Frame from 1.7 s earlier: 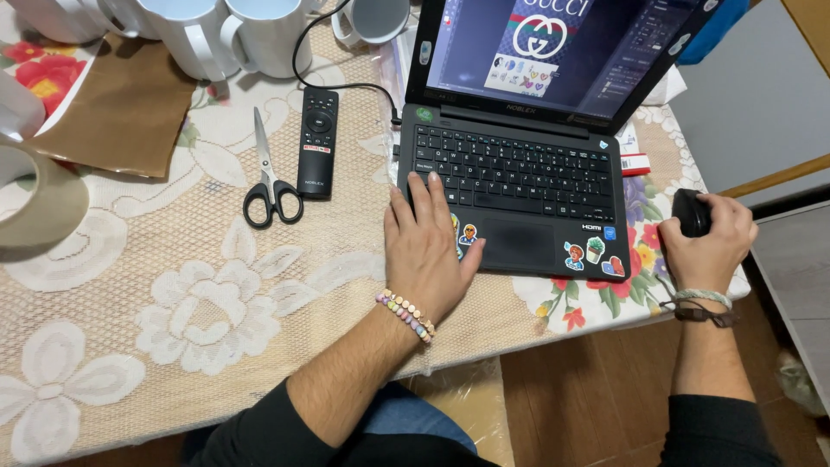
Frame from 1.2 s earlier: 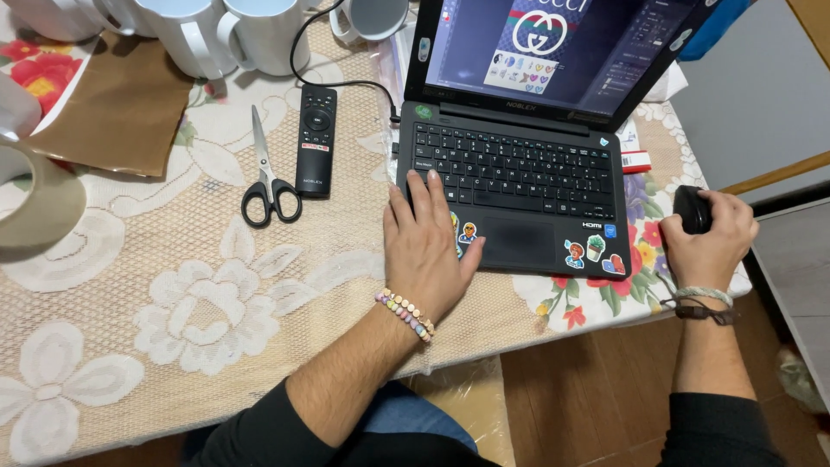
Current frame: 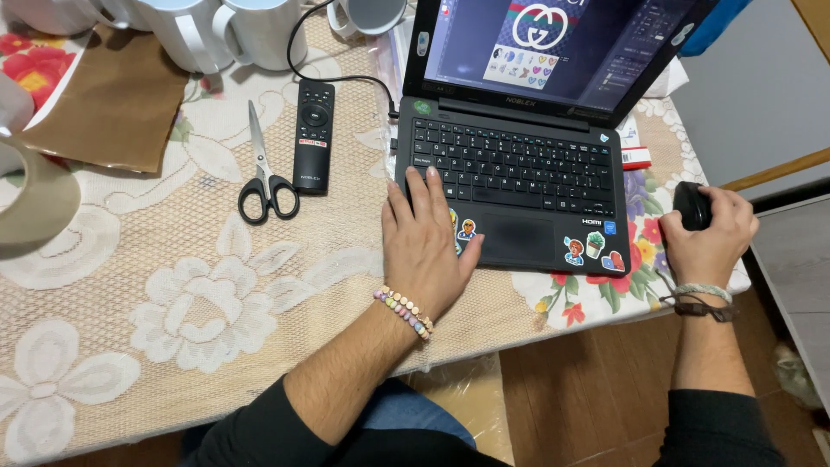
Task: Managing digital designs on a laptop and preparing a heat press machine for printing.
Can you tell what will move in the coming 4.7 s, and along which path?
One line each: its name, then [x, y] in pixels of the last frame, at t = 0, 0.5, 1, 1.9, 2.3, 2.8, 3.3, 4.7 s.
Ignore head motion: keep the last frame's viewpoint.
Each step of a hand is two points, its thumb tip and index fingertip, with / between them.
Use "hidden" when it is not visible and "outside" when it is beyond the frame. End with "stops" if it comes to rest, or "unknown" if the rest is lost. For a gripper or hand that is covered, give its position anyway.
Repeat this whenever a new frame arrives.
left hand: [482, 233]/[430, 170] [482, 233]/[431, 171] [483, 233]/[430, 171] [505, 259]/[458, 197] [515, 271]/[460, 193] stops

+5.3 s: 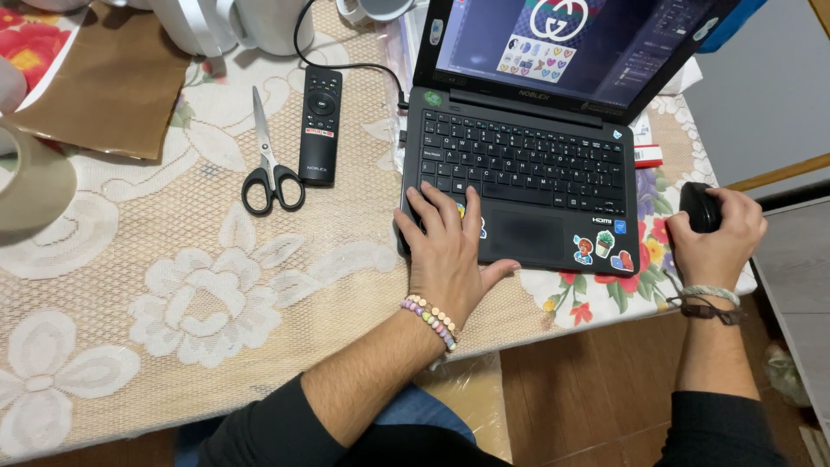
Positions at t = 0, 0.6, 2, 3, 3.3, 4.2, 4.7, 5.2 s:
left hand: [519, 266]/[468, 188] [517, 266]/[459, 192] [507, 272]/[452, 209] [501, 238]/[455, 179] [498, 237]/[449, 188] [494, 236]/[449, 198] [494, 236]/[450, 198] [505, 248]/[453, 208]
right hand: [686, 216]/[706, 193] [688, 216]/[721, 196] [505, 194]/[497, 163] [690, 217]/[715, 194] [686, 220]/[712, 196] stops

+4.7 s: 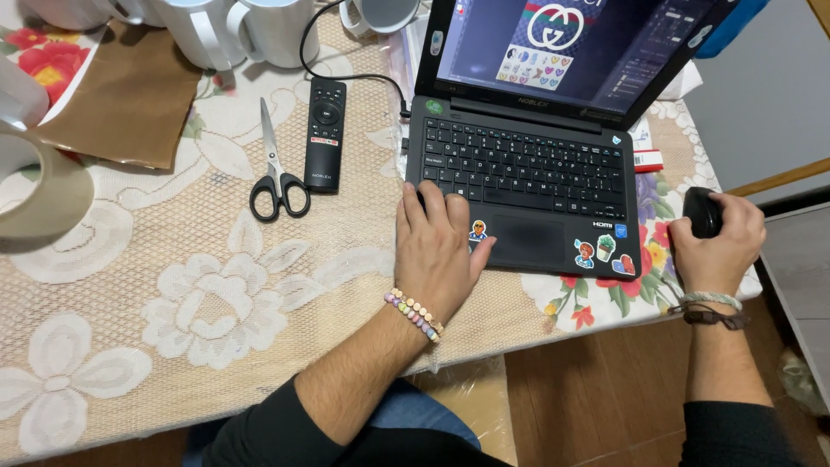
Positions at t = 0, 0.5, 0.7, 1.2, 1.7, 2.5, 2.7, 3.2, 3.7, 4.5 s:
left hand: [494, 238]/[450, 201] [504, 250]/[453, 211] [506, 250]/[451, 208] [499, 243]/[449, 197] [500, 245]/[453, 196] [500, 245]/[453, 198] [500, 245]/[455, 196] [500, 246]/[455, 197] [498, 238]/[449, 193] [498, 237]/[456, 172]

